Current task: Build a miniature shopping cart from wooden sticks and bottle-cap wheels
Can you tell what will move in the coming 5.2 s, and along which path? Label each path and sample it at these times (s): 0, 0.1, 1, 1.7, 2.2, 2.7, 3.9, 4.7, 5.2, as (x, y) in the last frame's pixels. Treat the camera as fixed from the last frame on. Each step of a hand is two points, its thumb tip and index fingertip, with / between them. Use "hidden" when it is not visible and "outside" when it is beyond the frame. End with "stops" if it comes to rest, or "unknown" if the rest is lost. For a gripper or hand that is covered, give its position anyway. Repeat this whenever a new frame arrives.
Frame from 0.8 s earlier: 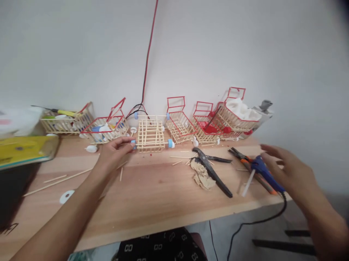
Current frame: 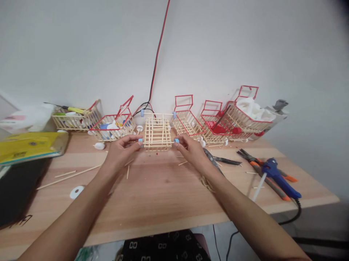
wooden stick cart with blue wheels: (158, 133) (158, 133) (157, 133) (158, 132) (158, 133) (158, 133) (157, 133) (160, 141) (160, 152)
left hand: (144, 142)/(142, 138) (144, 142)/(142, 138) (144, 141)/(143, 137) (138, 138)/(139, 135) (129, 135)/(135, 137) (120, 132)/(127, 135) (134, 122)/(141, 127) (132, 126)/(143, 131) (136, 144)/(141, 143)
right hand: (175, 144)/(175, 141) (175, 144)/(175, 141) (175, 145)/(175, 142) (176, 143)/(175, 139) (190, 135)/(180, 138) (201, 130)/(189, 137) (171, 121)/(173, 133) (175, 124)/(171, 139) (177, 141)/(176, 153)

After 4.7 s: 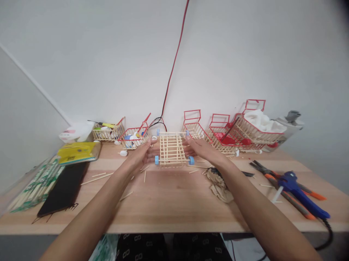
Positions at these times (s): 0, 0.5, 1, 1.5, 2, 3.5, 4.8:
wooden stick cart with blue wheels: (172, 150) (172, 159) stops
left hand: (151, 138)/(158, 141) (154, 152)/(157, 151) (156, 150)/(158, 151) (172, 178)/(177, 173) (166, 162)/(169, 161) stops
right hand: (185, 136)/(182, 149) (187, 150)/(186, 160) (179, 138)/(178, 137) (174, 140)/(173, 141) (172, 140)/(170, 141) (168, 140)/(167, 142) (176, 135)/(171, 132)

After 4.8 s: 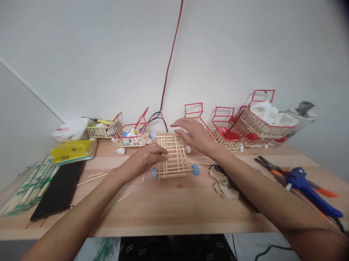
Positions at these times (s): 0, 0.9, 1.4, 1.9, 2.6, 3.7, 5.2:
blue hot glue gun: (304, 185) (304, 185) (304, 185) (304, 185) (307, 183) (184, 137) (186, 138)
right hand: (176, 131)/(171, 128) (286, 178)/(277, 172) unknown

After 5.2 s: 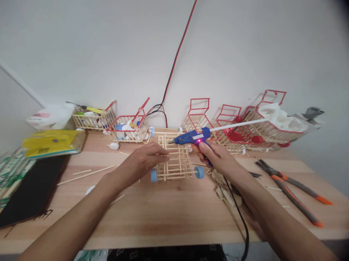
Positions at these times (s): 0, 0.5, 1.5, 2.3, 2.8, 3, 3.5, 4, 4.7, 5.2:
blue hot glue gun: (196, 138) (196, 140) (195, 143) (194, 137) (189, 139) (205, 137) (209, 141) (209, 142) (214, 144) (217, 149)
right hand: (198, 143)/(201, 156) (199, 145)/(201, 158) (197, 148)/(201, 160) (194, 145)/(200, 145) (194, 145)/(203, 147) (209, 142)/(217, 150) (210, 144)/(214, 156) (209, 145)/(213, 158) (212, 147)/(215, 162) (215, 152)/(216, 166)

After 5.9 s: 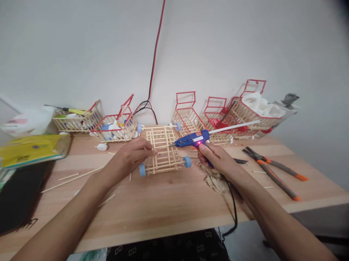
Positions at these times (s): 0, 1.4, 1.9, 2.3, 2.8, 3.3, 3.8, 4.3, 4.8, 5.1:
blue hot glue gun: (196, 141) (198, 144) (198, 146) (197, 146) (192, 147) (187, 152) (184, 153) (211, 143) (212, 139) (218, 138)
left hand: (151, 154)/(159, 156) (151, 155)/(159, 156) (151, 154)/(159, 156) (151, 155)/(160, 156) (151, 154)/(159, 155) (151, 154)/(158, 157) (151, 154)/(158, 157) (151, 154)/(158, 155) (149, 153)/(160, 151) (157, 151)/(163, 143)
right hand: (198, 145)/(204, 160) (202, 149)/(203, 163) (201, 151)/(205, 163) (201, 152)/(204, 162) (197, 154)/(199, 164) (190, 159)/(191, 165) (187, 161)/(187, 163) (214, 149)/(212, 162) (217, 143)/(211, 154) (222, 141)/(217, 154)

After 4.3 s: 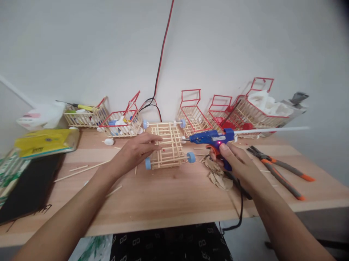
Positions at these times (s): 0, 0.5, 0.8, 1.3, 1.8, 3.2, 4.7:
blue hot glue gun: (216, 139) (216, 136) (222, 134) (225, 137) (225, 137) (253, 137) (289, 168)
left hand: (157, 148)/(163, 150) (155, 148)/(165, 146) (163, 146)/(169, 138) (190, 172)/(174, 142) (189, 172)/(175, 144) (135, 147)/(134, 157) (138, 127)/(128, 143)
right hand: (219, 145)/(216, 158) (222, 139)/(215, 151) (226, 138)/(221, 151) (229, 140)/(220, 151) (229, 141)/(219, 151) (253, 144)/(239, 147) (292, 174)/(301, 163)

